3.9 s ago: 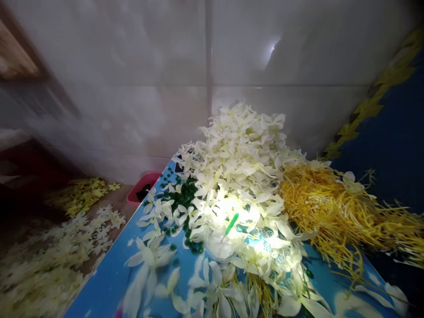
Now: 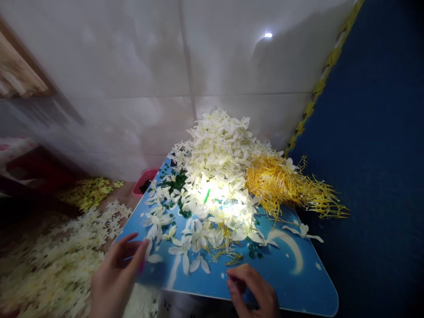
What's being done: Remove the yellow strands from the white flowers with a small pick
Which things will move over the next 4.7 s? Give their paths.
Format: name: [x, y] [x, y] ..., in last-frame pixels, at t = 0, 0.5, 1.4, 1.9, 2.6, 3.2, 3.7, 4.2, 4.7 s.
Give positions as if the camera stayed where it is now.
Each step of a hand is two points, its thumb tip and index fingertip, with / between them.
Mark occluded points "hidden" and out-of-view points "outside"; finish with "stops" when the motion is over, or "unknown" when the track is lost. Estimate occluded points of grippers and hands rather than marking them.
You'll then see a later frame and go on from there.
pink-handled pick: [142, 261] [242, 303] [254, 271] [247, 266] [244, 268] [241, 275] [237, 270] [250, 263] [236, 256]
small bunch of yellow strands: [234, 258] [234, 258] [234, 258] [226, 263] [225, 263] [226, 271] [236, 263] [252, 262] [232, 257]
left hand: [150, 242]/[140, 237] [240, 295]/[236, 290] [223, 269]/[216, 268] [223, 268]/[218, 263] [220, 267]/[215, 263] [225, 272]/[219, 267] [237, 286]/[233, 256] [227, 268]/[227, 249] [230, 255]/[232, 248]
right hand: [230, 280]/[224, 276] [245, 309]/[237, 285] [265, 284]/[254, 275] [258, 274]/[246, 266] [254, 273]/[243, 269] [242, 279]/[234, 274] [241, 266]/[238, 258] [256, 260]/[252, 254] [240, 259]/[236, 259]

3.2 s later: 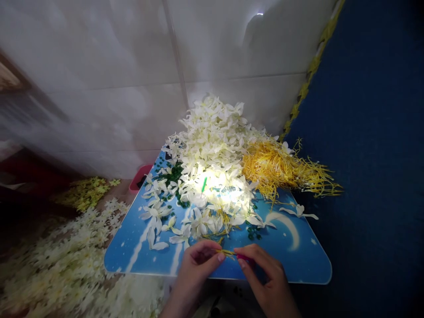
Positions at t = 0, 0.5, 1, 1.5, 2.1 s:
pink-handled pick: [241, 257] [237, 253] [251, 248] [235, 245] [224, 252]
small bunch of yellow strands: [225, 253] [235, 245] [250, 243] [230, 240] [218, 239]
left hand: [224, 255]/[219, 251] [238, 267]/[232, 239] [227, 251]/[226, 233] [229, 238]/[231, 231] [219, 249]/[218, 236]
right hand: [241, 259]/[234, 256] [240, 247]/[237, 241] [254, 240]/[251, 235] [238, 241]/[235, 242] [234, 228]/[220, 233]

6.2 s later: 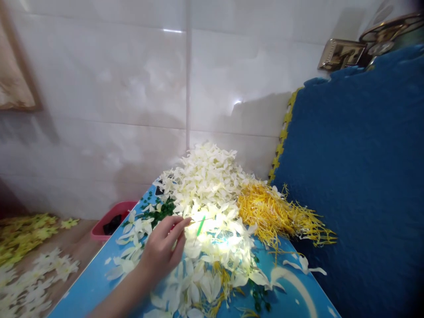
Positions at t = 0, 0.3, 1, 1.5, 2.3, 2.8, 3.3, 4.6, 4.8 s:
pink-handled pick: [191, 222] [182, 214] [184, 212] [182, 211] [183, 211] [181, 211] [172, 207] [178, 210] [179, 210]
small bunch of yellow strands: hidden hidden [181, 213] [180, 212] [182, 213] [181, 213] [171, 208] [177, 212] [178, 212]
left hand: [181, 231]/[194, 221] [175, 224]/[185, 214] [174, 223]/[184, 210] [174, 222]/[184, 212] [175, 223]/[185, 211] [173, 222]/[183, 211] [167, 214]/[174, 205] [173, 218]/[180, 210] [173, 218]/[181, 210]

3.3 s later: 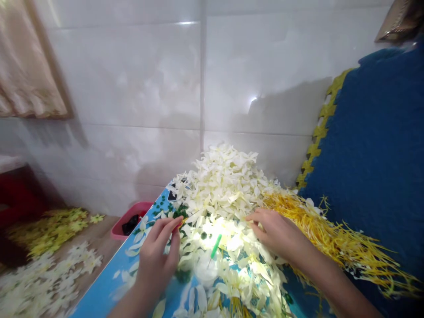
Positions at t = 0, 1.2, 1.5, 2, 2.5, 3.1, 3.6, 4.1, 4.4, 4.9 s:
pink-handled pick: [182, 222] [188, 226] [189, 226] [189, 226] [190, 227] [198, 235] [205, 243] stops
small bunch of yellow strands: [181, 223] [187, 228] [188, 228] [188, 229] [189, 229] [197, 237] [203, 246] stops
white flower: hidden hidden hidden hidden hidden [265, 225] [281, 255] hidden hidden hidden
left hand: [176, 230]/[184, 220] [183, 235]/[191, 226] [183, 235]/[192, 227] [182, 237]/[191, 227] [184, 238]/[193, 228] [189, 245]/[199, 235] [193, 253]/[205, 243] stops
right hand: [257, 222]/[247, 224] [236, 208]/[235, 204] [237, 201]/[236, 198] [246, 193]/[245, 192] [257, 196]/[255, 194] [258, 216]/[255, 222] [272, 240]/[260, 241] [250, 236]/[234, 232] [251, 244]/[241, 239] [271, 231]/[270, 223]

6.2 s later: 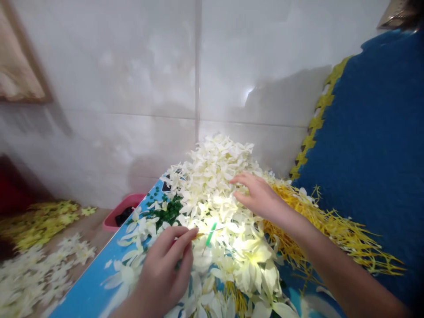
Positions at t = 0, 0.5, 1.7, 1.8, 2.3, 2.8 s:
pink-handled pick: [197, 234] [196, 232] [210, 250] stops
small bunch of yellow strands: [196, 237] [194, 235] [207, 250] stops
left hand: [185, 246]/[199, 233] [183, 244]/[196, 230] [194, 259]/[209, 248] stops
right hand: [236, 192]/[229, 183] [242, 209]/[234, 194] [261, 252]/[267, 257] [262, 256]/[269, 263] [273, 245]/[268, 235] [240, 260]/[227, 260]

